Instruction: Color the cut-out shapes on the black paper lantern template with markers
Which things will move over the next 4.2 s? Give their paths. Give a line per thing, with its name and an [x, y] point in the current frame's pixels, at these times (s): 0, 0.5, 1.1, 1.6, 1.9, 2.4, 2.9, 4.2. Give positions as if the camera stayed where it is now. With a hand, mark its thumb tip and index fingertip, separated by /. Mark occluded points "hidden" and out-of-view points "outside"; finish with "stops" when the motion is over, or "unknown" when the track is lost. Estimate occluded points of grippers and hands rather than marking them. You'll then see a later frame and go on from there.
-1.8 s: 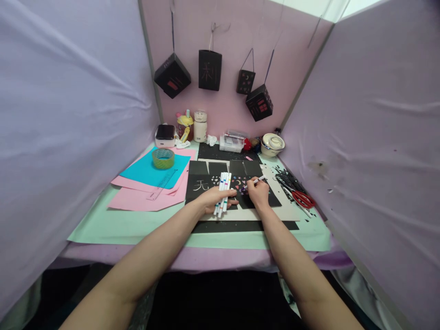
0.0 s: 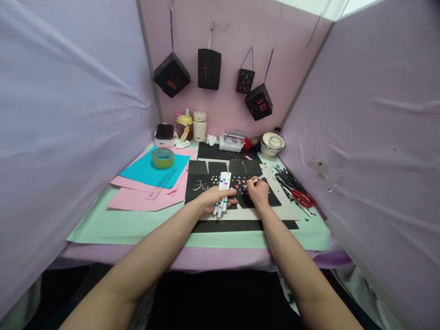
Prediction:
bunch of white markers: [223, 194] [223, 194] [223, 194] [223, 195] [223, 194] [223, 194] [218, 184] [209, 198]
white marker with purple tip: [254, 183] [256, 182] [253, 184] [253, 184] [254, 183] [255, 181] [273, 177] [254, 181]
left hand: [237, 191]/[234, 192] [237, 191]/[234, 192] [237, 191]/[234, 192] [237, 191]/[234, 192] [237, 191]/[234, 192] [237, 191]/[234, 190] [229, 181]/[227, 186] [225, 201]/[218, 203]
right hand: [251, 181]/[248, 186] [251, 180]/[248, 185] [250, 180]/[247, 186] [250, 181]/[248, 187] [251, 180]/[248, 186] [251, 181]/[249, 187] [271, 173]/[267, 174] [254, 175]/[250, 183]

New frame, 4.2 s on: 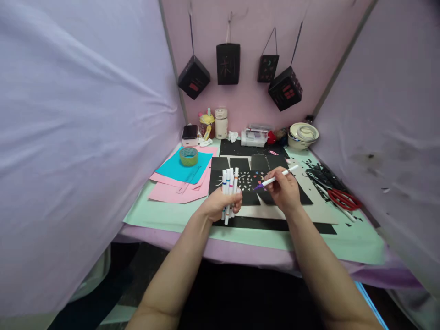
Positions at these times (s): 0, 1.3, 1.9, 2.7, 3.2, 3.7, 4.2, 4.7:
bunch of white markers: [229, 194] [243, 213] [249, 222] [229, 181] [213, 165] [213, 165] [214, 164] [212, 162]
white marker with purple tip: [276, 178] [269, 198] [274, 206] [238, 162] hidden hidden hidden hidden
left hand: [244, 197]/[238, 199] [255, 204]/[260, 211] [261, 211]/[265, 220] [235, 168]/[238, 171] [217, 153]/[217, 157] [220, 156]/[218, 160] [219, 157]/[218, 158] [215, 155]/[215, 155]
right hand: [277, 171]/[273, 180] [267, 191]/[271, 200] [272, 197]/[274, 210] [237, 165]/[239, 169] [221, 165]/[221, 162] [221, 170]/[222, 171] [222, 169]/[225, 169] [220, 171]/[220, 175]

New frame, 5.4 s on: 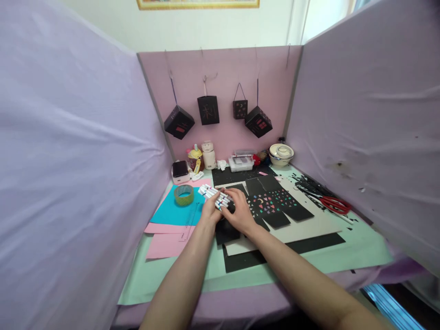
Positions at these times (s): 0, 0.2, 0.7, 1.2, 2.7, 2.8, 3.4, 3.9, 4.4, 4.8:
bunch of white markers: [215, 197] [216, 198] [219, 193] [228, 202] [222, 203] [223, 203] [224, 203] [215, 200] [213, 201] [227, 208]
white marker with pink tip: hidden hidden hidden hidden hidden hidden hidden [225, 198] [245, 184] [233, 191]
left hand: [220, 192]/[219, 189] [222, 190]/[222, 192] [231, 193]/[226, 191] [234, 200]/[237, 194] [228, 194]/[227, 194] [228, 194]/[228, 195] [232, 197]/[230, 195] [217, 194]/[216, 192] [214, 190]/[214, 193] [233, 196]/[230, 200]
right hand: [225, 206]/[225, 193] [223, 208]/[223, 191] [224, 204]/[220, 199] [229, 213]/[224, 213] [232, 206]/[232, 206] [232, 207]/[232, 207] [235, 206]/[235, 205] [240, 203]/[237, 196] [258, 187]/[256, 188] [249, 192]/[246, 193]

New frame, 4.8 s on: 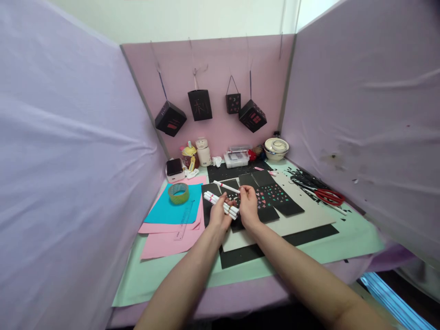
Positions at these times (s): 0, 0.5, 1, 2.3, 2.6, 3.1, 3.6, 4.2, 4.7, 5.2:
bunch of white markers: [221, 204] [214, 200] [211, 197] [216, 202] [211, 200] [214, 201] [215, 201] [217, 197] stops
white marker with pink tip: [228, 187] [234, 195] [232, 185] [284, 166] [271, 167] [249, 189] [246, 191] stops
left hand: [227, 192]/[225, 196] [226, 197]/[223, 199] [224, 194]/[222, 195] [225, 192]/[224, 199] [214, 187]/[216, 192] [216, 189]/[218, 195] [220, 190]/[222, 195] stops
right hand: [244, 188]/[241, 189] [245, 184]/[244, 183] [252, 210]/[254, 198] [279, 156]/[280, 165] [271, 164]/[269, 165] [244, 190]/[244, 194] [240, 191]/[239, 193] [242, 192]/[241, 196] stops

